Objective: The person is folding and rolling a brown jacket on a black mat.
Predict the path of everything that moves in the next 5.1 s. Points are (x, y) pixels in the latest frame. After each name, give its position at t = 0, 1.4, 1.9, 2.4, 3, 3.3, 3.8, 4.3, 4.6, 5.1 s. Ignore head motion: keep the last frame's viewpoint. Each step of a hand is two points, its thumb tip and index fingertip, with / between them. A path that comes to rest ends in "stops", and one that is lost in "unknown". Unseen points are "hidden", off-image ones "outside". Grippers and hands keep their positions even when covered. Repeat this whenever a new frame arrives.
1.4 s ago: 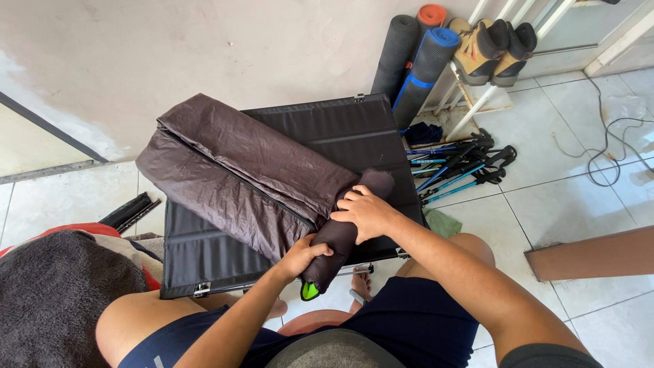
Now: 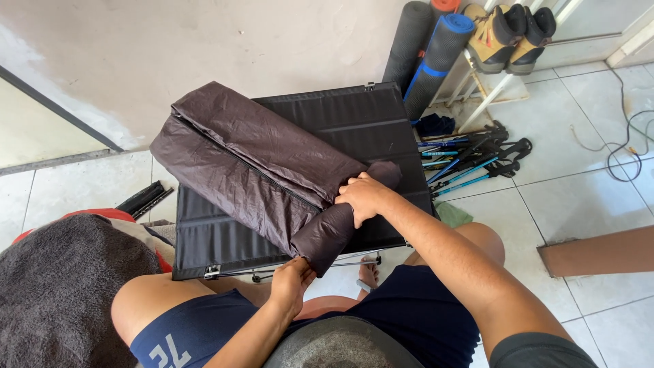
brown jacket: (276, 176) (259, 171) (267, 173) (295, 175) (303, 179) (305, 174) (305, 175) (307, 175) (307, 179) (310, 183)
left hand: (306, 260)/(313, 255) (326, 255)/(295, 225) (276, 213)/(273, 203) (283, 171)/(278, 164) (303, 172)/(294, 167) (307, 175)/(301, 171) (306, 175)/(303, 169) (305, 177)/(298, 170) (310, 187)/(303, 177) (313, 194)/(310, 186)
right hand: (357, 228)/(338, 207) (347, 223)/(318, 198) (339, 236)/(304, 211) (315, 261)/(298, 234) (310, 266)/(292, 236) (307, 253)/(291, 236) (297, 247)/(294, 216) (307, 258)/(288, 213) (313, 252)/(296, 217) (300, 259)/(295, 217)

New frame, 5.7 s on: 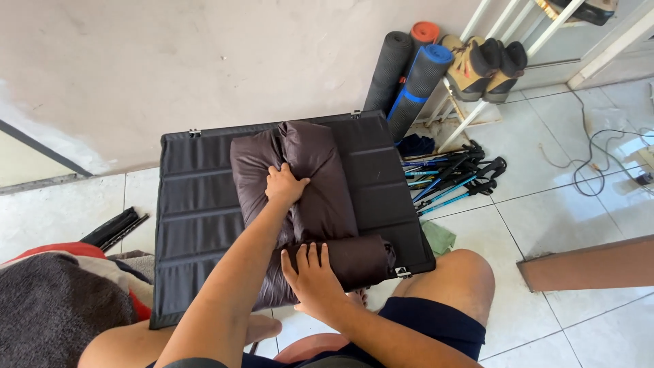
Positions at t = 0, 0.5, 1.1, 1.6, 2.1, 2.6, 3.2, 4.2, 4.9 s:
brown jacket: (305, 215) (306, 213) (315, 217) (323, 228) (317, 215) (316, 217) (318, 215) (323, 239) (327, 250)
left hand: (308, 178)/(286, 170) (288, 179)/(282, 170) (317, 150)/(283, 153) (290, 166)/(288, 161) (295, 165)/(290, 156) (293, 168)/(291, 158) (295, 170)/(290, 159) (306, 197)/(307, 187) (311, 216)/(309, 212)
right hand: (297, 310)/(282, 253) (308, 289)/(288, 247) (307, 290)/(298, 243) (313, 318)/(292, 256) (303, 265)/(292, 230) (291, 261)/(283, 228) (308, 274)/(287, 227) (296, 288)/(297, 241) (307, 275)/(300, 243)

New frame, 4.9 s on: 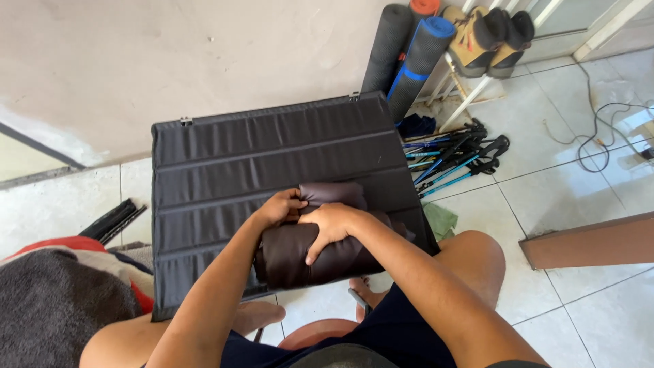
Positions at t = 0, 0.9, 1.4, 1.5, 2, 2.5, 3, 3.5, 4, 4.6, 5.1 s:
left hand: (309, 205)/(308, 200) (291, 215)/(284, 209) (299, 247)/(267, 235) (302, 247)/(267, 235) (312, 249)/(279, 235) (303, 247)/(265, 244) (297, 237)/(267, 242) (299, 238)/(264, 243) (305, 235)/(267, 236) (325, 188)/(289, 185) (322, 199)/(306, 198)
right hand: (307, 267)/(299, 234) (309, 287)/(298, 223) (357, 243)/(399, 212) (362, 244)/(407, 219) (363, 239)/(384, 212) (371, 236)/(393, 225) (378, 230)/(373, 245) (367, 225)/(379, 209) (367, 226)/(373, 202) (323, 297)/(317, 235) (311, 299)/(305, 231)

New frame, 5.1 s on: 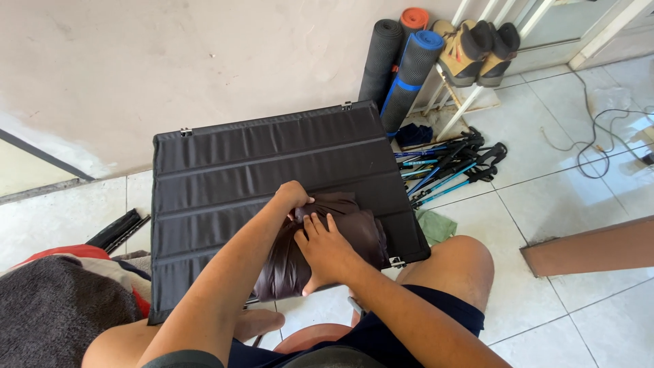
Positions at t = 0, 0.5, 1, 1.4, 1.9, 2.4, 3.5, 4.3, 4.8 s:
brown jacket: (321, 247) (318, 250) (313, 238) (314, 265) (314, 261) (314, 256) (321, 251) (313, 252) (313, 252)
left hand: (318, 204)/(303, 203) (305, 204)/(306, 200) (301, 200)/(303, 199) (303, 218)/(310, 220) (300, 236)/(289, 225) (285, 218)/(285, 233) (311, 257)/(283, 224) (274, 242)/(260, 227) (274, 239)/(262, 227)
right hand: (303, 298)/(297, 232) (303, 284)/(286, 238) (288, 242)/(286, 220) (289, 262)/(292, 243) (296, 238)/(305, 217) (338, 231)/(340, 214) (340, 243)/(374, 223) (343, 242)/(353, 249) (348, 233)/(360, 242)

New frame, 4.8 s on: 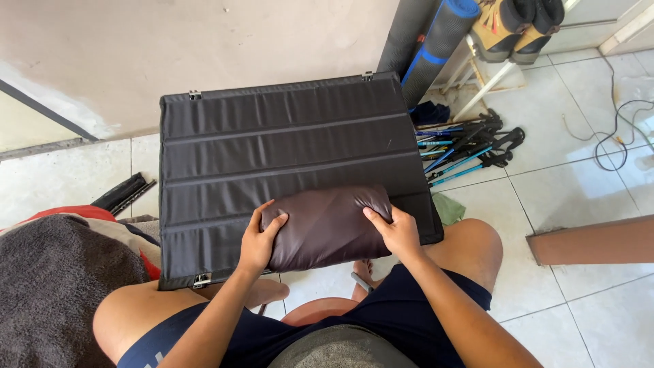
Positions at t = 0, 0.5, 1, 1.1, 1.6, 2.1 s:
left hand: (289, 211)/(276, 198) (285, 214)/(274, 200) (281, 212)/(268, 198) (274, 209)/(257, 200) (279, 220)/(261, 216) (270, 218)/(253, 204)
right hand: (363, 210)/(375, 220) (348, 202)/(356, 186) (323, 210)/(327, 185) (315, 217)/(318, 192) (317, 214)/(321, 189) (375, 214)/(386, 185)

